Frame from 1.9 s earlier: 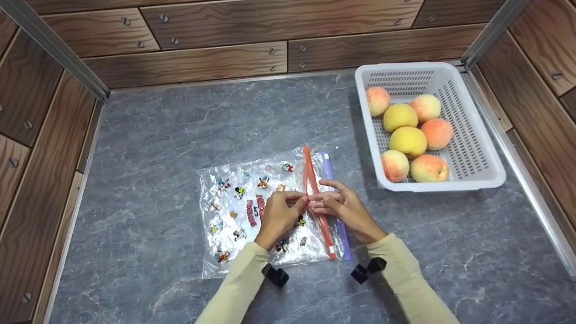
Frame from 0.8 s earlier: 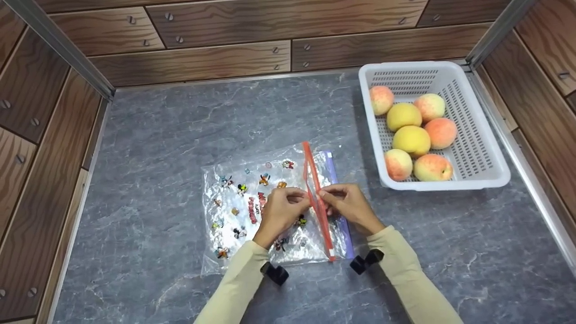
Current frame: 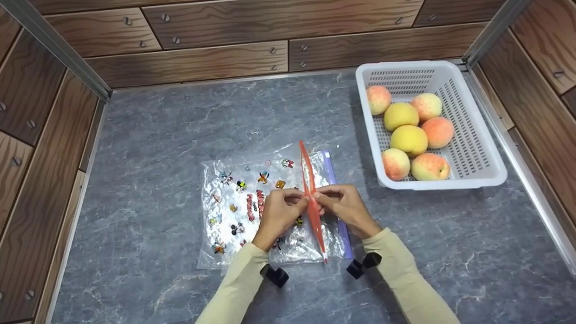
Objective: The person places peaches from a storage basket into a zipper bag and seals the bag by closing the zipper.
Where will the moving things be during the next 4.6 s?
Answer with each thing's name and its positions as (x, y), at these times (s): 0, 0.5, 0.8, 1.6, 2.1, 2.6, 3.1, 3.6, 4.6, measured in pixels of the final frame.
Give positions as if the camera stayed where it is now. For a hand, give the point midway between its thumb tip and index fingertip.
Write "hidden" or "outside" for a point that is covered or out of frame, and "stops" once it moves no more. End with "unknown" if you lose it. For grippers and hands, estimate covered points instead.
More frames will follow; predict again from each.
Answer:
clear cartoon-printed bag with red zipper: (265, 208) (270, 204) (275, 201) (273, 201) (276, 196) (277, 193) (280, 188) stops
pale yellow and pink peach: (395, 165) (395, 165) (395, 165) (395, 165) (395, 165) (395, 165) (395, 165) (394, 164) (395, 141)
left hand: (316, 201) (292, 196) (256, 198) (264, 195) (278, 187) (282, 186) stops
right hand: (321, 198) (334, 188) (350, 179) (347, 181) (343, 179) (382, 143) (395, 152) (394, 170) (401, 146)

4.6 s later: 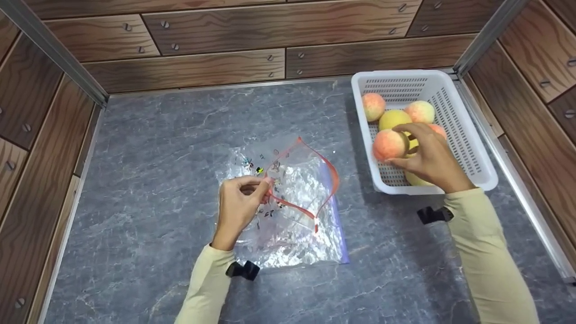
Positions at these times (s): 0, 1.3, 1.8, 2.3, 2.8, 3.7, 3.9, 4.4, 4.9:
clear cartoon-printed bag with red zipper: (275, 191) (274, 191) (274, 191) (252, 194) (251, 196) (251, 202) stops
pale yellow and pink peach: (390, 147) (319, 167) (318, 173) (287, 205) stops
right hand: (396, 152) (329, 172) (326, 177) (334, 166) (360, 149) (418, 161) (419, 168) (427, 176) (428, 174)

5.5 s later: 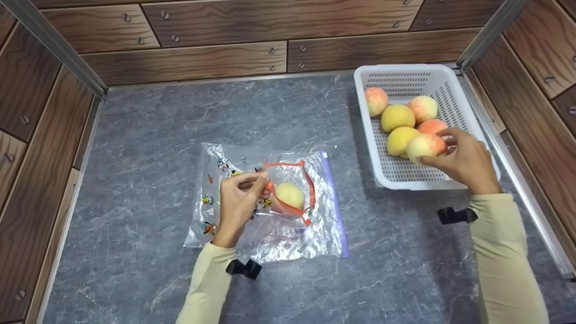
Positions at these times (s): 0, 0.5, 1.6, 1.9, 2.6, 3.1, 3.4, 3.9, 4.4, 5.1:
clear cartoon-printed bag with red zipper: (253, 197) (253, 197) (253, 197) (253, 197) (254, 198) (254, 200) (254, 201) (254, 200) (256, 199) (265, 190)
pale yellow and pink peach: (288, 199) (288, 199) (288, 199) (288, 199) (288, 199) (288, 199) (288, 199) (288, 199) (287, 197) (272, 194)
pale yellow and pink peach: (426, 149) (395, 133) (313, 171) (306, 178) (285, 175) (285, 175) (285, 175) (285, 175) (278, 169) (261, 163)
left hand: (278, 181) (278, 183) (279, 181) (279, 181) (279, 180) (278, 180) (277, 180) (277, 180) (272, 179) (259, 171)
right hand: (431, 153) (406, 140) (328, 176) (320, 182) (313, 184) (321, 182) (324, 185) (319, 192) (318, 190) (315, 175)

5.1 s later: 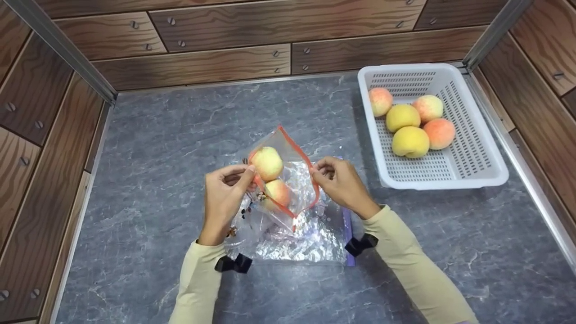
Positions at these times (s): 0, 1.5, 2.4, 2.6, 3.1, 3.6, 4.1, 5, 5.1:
pale yellow and pink peach: (276, 194) (255, 200) stops
yellow peach: (410, 142) (410, 142) (407, 140) (407, 142) (407, 146) (403, 125) (358, 124) (306, 153) (302, 156)
right hand: (319, 176) (395, 128) (409, 149) (410, 144) (410, 150) (411, 134) (370, 132) (320, 160) (316, 163)

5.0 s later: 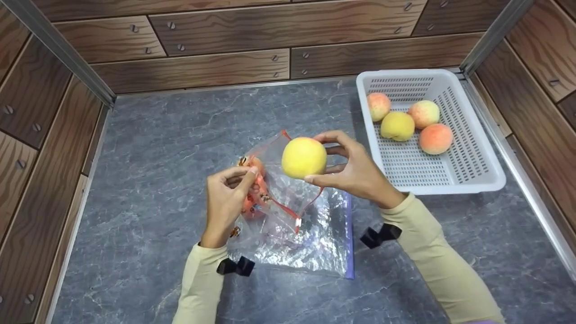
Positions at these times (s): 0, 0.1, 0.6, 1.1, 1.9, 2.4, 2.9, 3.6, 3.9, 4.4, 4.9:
yellow peach: (304, 158) (300, 161) (282, 189) stops
orange-pink peach: (436, 139) (436, 139) (436, 139) (436, 139) (436, 139) (432, 137) (431, 141) (426, 150) (424, 152) (424, 145) (418, 127)
right hand: (318, 165) (315, 167) (312, 163) (350, 138) (430, 118) (435, 136) (438, 143) (432, 150) (429, 152) (430, 145) (427, 128)

